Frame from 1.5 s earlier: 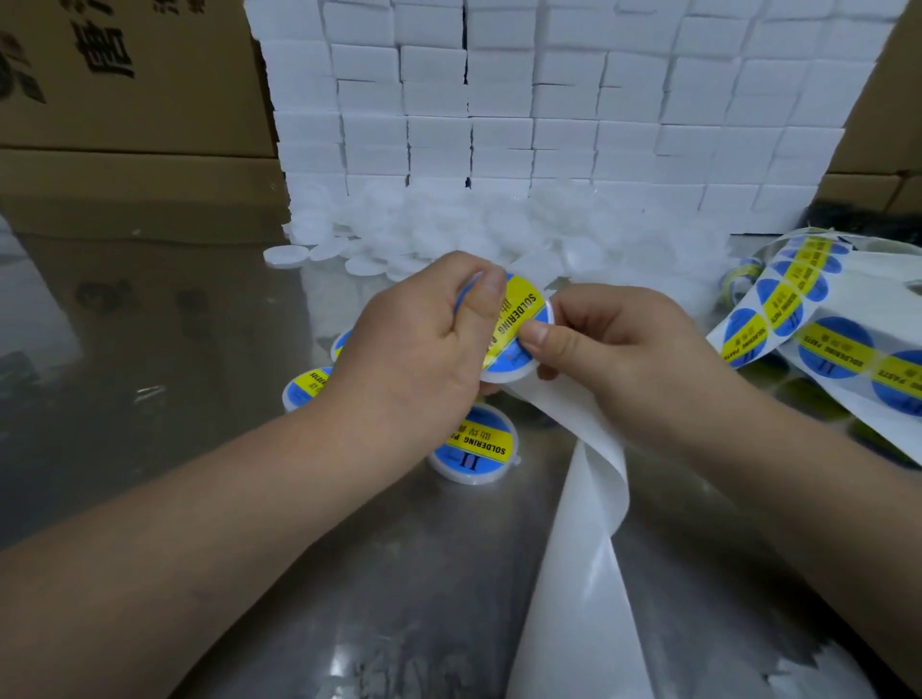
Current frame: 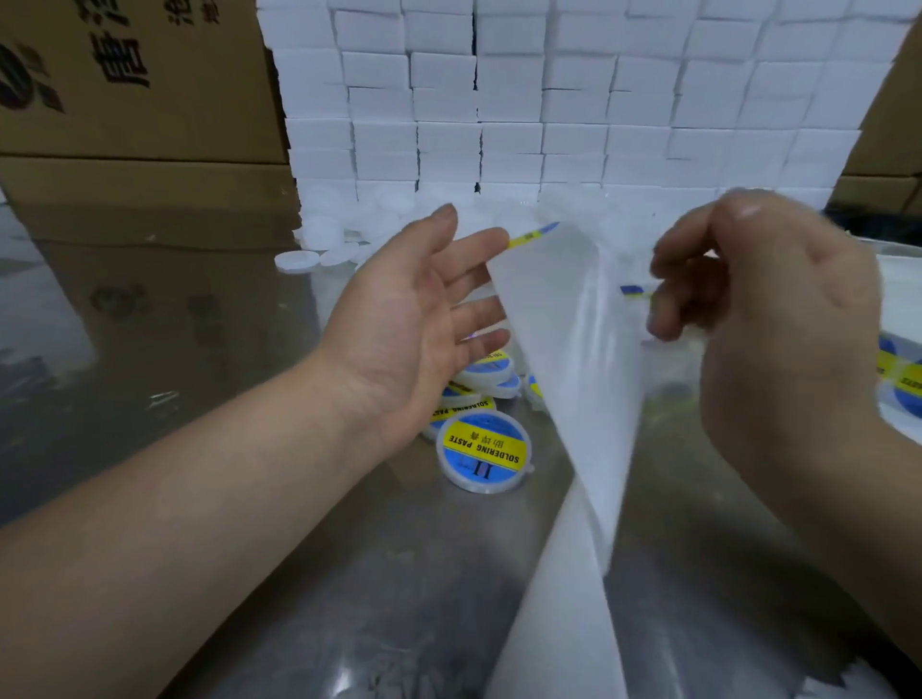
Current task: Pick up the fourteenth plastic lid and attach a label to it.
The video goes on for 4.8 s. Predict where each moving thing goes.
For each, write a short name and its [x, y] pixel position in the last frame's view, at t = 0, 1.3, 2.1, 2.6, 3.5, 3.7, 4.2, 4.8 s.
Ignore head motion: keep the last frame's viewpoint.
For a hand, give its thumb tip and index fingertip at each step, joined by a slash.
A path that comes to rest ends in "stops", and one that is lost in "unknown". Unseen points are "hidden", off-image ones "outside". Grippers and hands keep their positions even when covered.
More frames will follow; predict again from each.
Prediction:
round white plastic lid: hidden hidden [498, 271] [507, 328] [469, 301] [461, 296] [390, 255] [458, 286]
long backing strip of round labels: [576, 360] [621, 356] [615, 383] [589, 402] [606, 383] [600, 387] [593, 400] [618, 402]
round blue and yellow label: hidden [668, 236] [588, 260] [574, 291] [554, 233] [545, 253] [443, 224] [566, 293]
left hand: [459, 214]/[525, 238] [571, 301]/[560, 308] [537, 248]/[553, 234] [547, 314]/[555, 287] [405, 186]/[424, 222] [516, 267]/[509, 278] [418, 232]/[433, 255] [520, 277]/[498, 241]
right hand: [703, 203]/[658, 265] [633, 288]/[621, 253] [580, 307]/[553, 290] [536, 315]/[540, 312] [569, 299]/[614, 208] [553, 313]/[577, 222] [543, 323]/[536, 282] [570, 271]/[569, 294]

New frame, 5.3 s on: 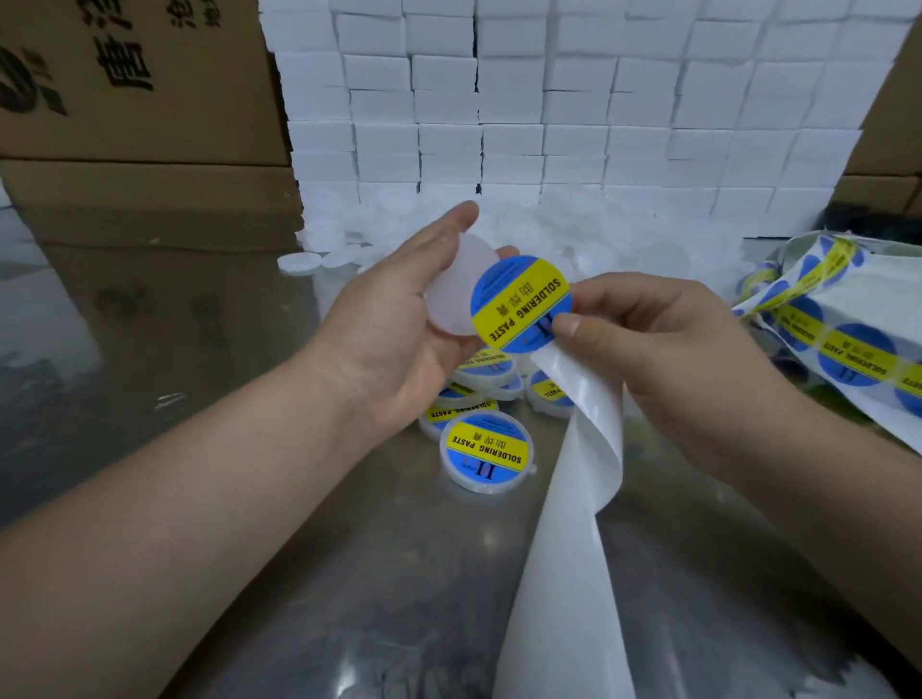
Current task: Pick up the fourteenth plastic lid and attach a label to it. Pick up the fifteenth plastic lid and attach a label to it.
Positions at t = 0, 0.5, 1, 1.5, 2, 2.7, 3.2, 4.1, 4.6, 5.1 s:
round white plastic lid: [464, 285] [492, 311] [503, 319] [505, 319] [510, 328] [496, 329] [517, 347] [447, 319] hidden hidden
long backing strip of round labels: [594, 418] [582, 421] [583, 424] [585, 425] [581, 424] [578, 425] [579, 445] [575, 379] [565, 382] [490, 355]
round blue and yellow label: [520, 304] [509, 317] [507, 323] [510, 324] [513, 332] [496, 329] [517, 347] [447, 319] hidden hidden
left hand: [457, 229]/[493, 206] [487, 255]/[540, 253] [549, 309]/[559, 260] [542, 308]/[557, 262] [543, 310]/[572, 278] [521, 254]/[547, 271] [532, 272]/[560, 302] [482, 280]/[486, 267] [515, 270]/[554, 290] [484, 258]/[497, 261]
right hand: [537, 321]/[524, 329] [527, 330]/[508, 336] [525, 331]/[506, 332] [527, 327]/[510, 332] [525, 327]/[509, 337] [517, 330]/[532, 348] [512, 344]/[522, 373] [563, 318]/[594, 188] [555, 334]/[569, 205] [619, 253]/[611, 296]

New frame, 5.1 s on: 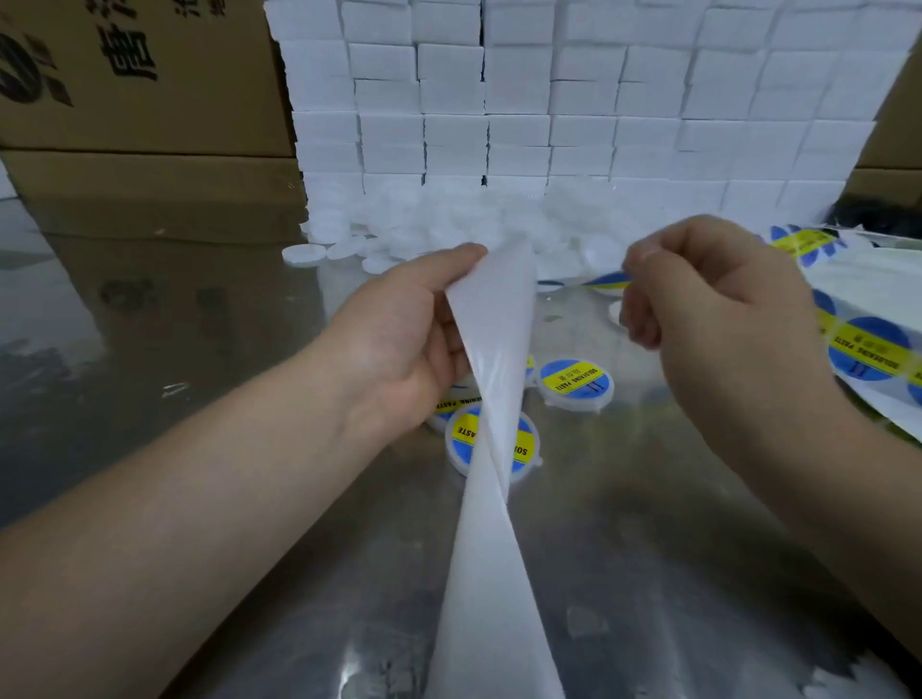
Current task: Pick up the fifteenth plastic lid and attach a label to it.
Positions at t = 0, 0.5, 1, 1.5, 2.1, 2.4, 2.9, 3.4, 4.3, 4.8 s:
long backing strip of round labels: [497, 346] [516, 347] [538, 362] [513, 374] [502, 442] [493, 442] [539, 364] [608, 431] [614, 385] [641, 392]
round blue and yellow label: [611, 280] [596, 272] [627, 298] [604, 266] [508, 423] [487, 402] [611, 230] [583, 416] [615, 318] [612, 327]
round blue and yellow label: hidden [665, 254] hidden hidden [492, 318] [471, 290] [629, 148] [612, 194] [589, 253] [567, 301]
left hand: [492, 248]/[504, 251] [525, 287]/[549, 300] [586, 244]/[598, 213] [541, 303]/[572, 331] [536, 247]/[559, 306] [489, 218]/[499, 265] [507, 235]/[534, 269] [561, 294]/[593, 294] [496, 248]/[524, 247] unknown
right hand: [630, 242]/[621, 286] [611, 266]/[601, 256] [648, 222]/[652, 240] [613, 259]/[601, 252] [543, 399]/[495, 423] [526, 402]/[498, 389] [617, 253]/[609, 296] [570, 295]/[574, 295] [646, 270]/[633, 240] [613, 294]/[628, 240]

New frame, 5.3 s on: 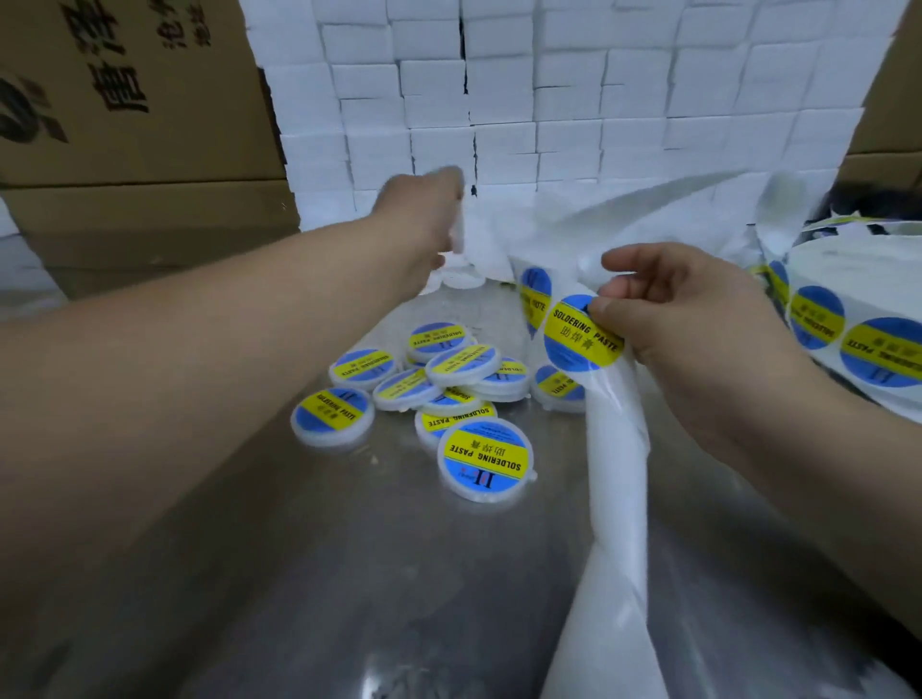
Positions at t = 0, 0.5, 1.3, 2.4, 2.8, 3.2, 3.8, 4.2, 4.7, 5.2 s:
round white plastic lid: [455, 226] [530, 327] [503, 356] [431, 292] [445, 299] [441, 292] [469, 315] [483, 330] [486, 331] [489, 335]
long backing strip of round labels: [614, 404] [639, 432] [561, 432] [597, 420] [615, 421] [665, 398] [618, 452] stops
round blue and yellow label: [582, 333] [593, 361] [536, 336] [529, 288] [538, 294] [609, 238] [495, 328] [492, 334] stops
round blue and yellow label: [534, 298] hidden hidden hidden hidden [535, 322] hidden hidden hidden hidden
left hand: [456, 189]/[458, 198] [602, 309]/[558, 317] [568, 361]/[560, 319] [501, 273]/[463, 243] [549, 328]/[474, 251] [482, 276]/[474, 272] [446, 249]/[495, 242] [488, 291]/[519, 257] [519, 309]/[521, 258] [517, 315]/[526, 263]
right hand: [577, 292]/[592, 259] [565, 294]/[583, 265] [533, 336]/[529, 272] [571, 347]/[525, 360] [546, 303]/[550, 340] [622, 244]/[630, 298] [522, 338]/[513, 377] [520, 338]/[518, 380] [522, 330]/[520, 376] [521, 330]/[522, 382]

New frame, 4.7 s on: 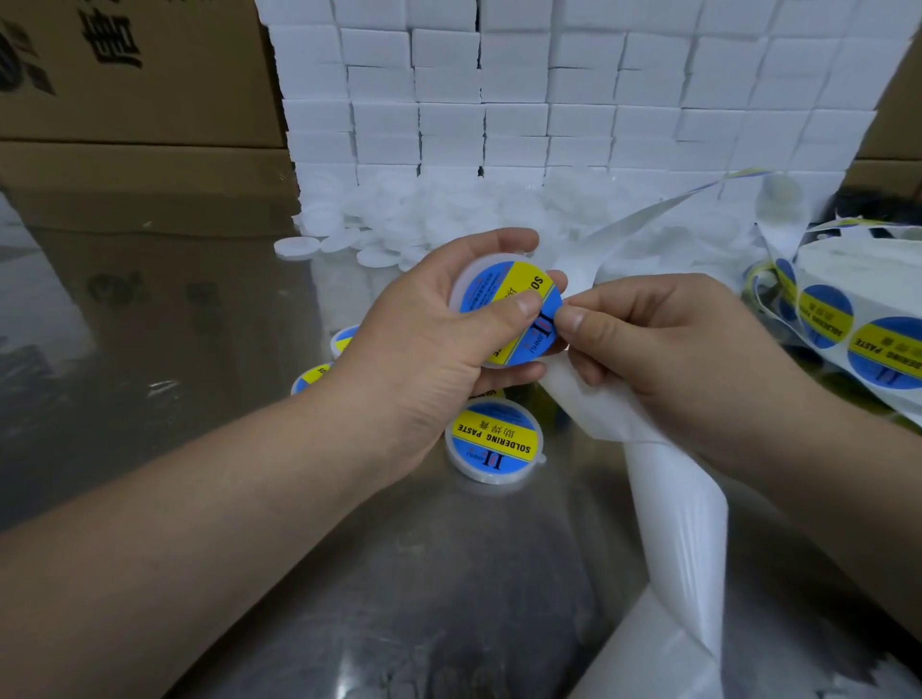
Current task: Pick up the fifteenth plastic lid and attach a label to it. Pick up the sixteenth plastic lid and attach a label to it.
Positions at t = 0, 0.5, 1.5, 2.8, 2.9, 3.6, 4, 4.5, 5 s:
round white plastic lid: [501, 308] [505, 313] [506, 317] [486, 372] [488, 373] [474, 366] stops
long backing strip of round labels: [641, 440] [640, 441] [630, 442] [575, 373] [572, 367] [594, 349] [619, 355] [617, 354] [610, 360]
round blue and yellow label: [510, 313] [509, 317] [506, 317] [486, 372] [488, 373] [474, 366] stops
round blue and yellow label: hidden hidden hidden hidden hidden [611, 252] [612, 253] [608, 255] [596, 265]
left hand: [541, 285]/[549, 231] [538, 292]/[554, 236] [512, 244]/[545, 254] [515, 307]/[539, 259] [516, 299]/[541, 265] [480, 265]/[519, 246] [447, 242]/[455, 227] [424, 271]/[415, 252] [433, 262]/[419, 243]
right hand: [542, 308]/[539, 354] [541, 307]/[542, 361] [513, 322]/[524, 353] [556, 319]/[562, 247] [563, 317]/[553, 268] [592, 280]/[578, 282] [610, 266]/[586, 283] [600, 267]/[580, 281] [591, 278]/[571, 290]

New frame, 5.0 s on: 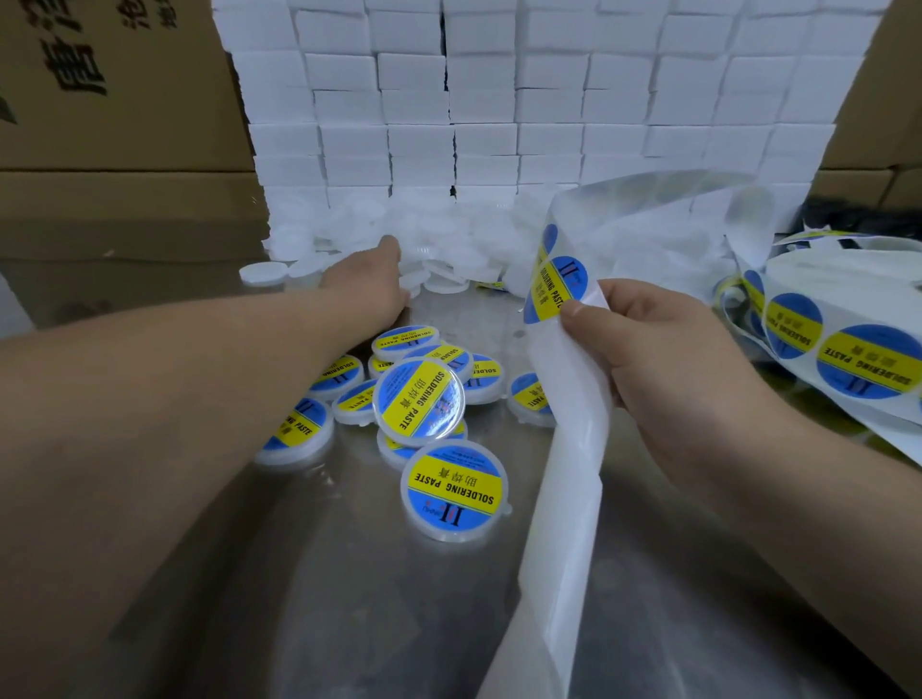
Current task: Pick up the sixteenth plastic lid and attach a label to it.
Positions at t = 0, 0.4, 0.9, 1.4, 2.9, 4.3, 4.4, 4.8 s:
round white plastic lid: hidden [384, 201] [447, 254] [457, 333] [396, 293] [448, 316] [454, 317] [456, 317]
long backing strip of round labels: [573, 389] [576, 387] [578, 400] [544, 416] [611, 425] [620, 467] stops
round blue and yellow label: [555, 290] [550, 298] [545, 295] [510, 303] [520, 299] [465, 316] stops
left hand: [402, 284]/[387, 265] [377, 214]/[374, 218] [509, 230]/[507, 195] [511, 324]/[515, 311] [493, 292]/[442, 245] [429, 265]/[459, 242] [442, 271]/[465, 241] [464, 284]/[470, 236]
right hand: [550, 303]/[530, 317] [552, 302]/[532, 315] [572, 333]/[537, 326] [525, 359]/[482, 338] [562, 261]/[533, 320] [521, 357]/[471, 352] [517, 359]/[470, 355] [513, 359]/[473, 350]

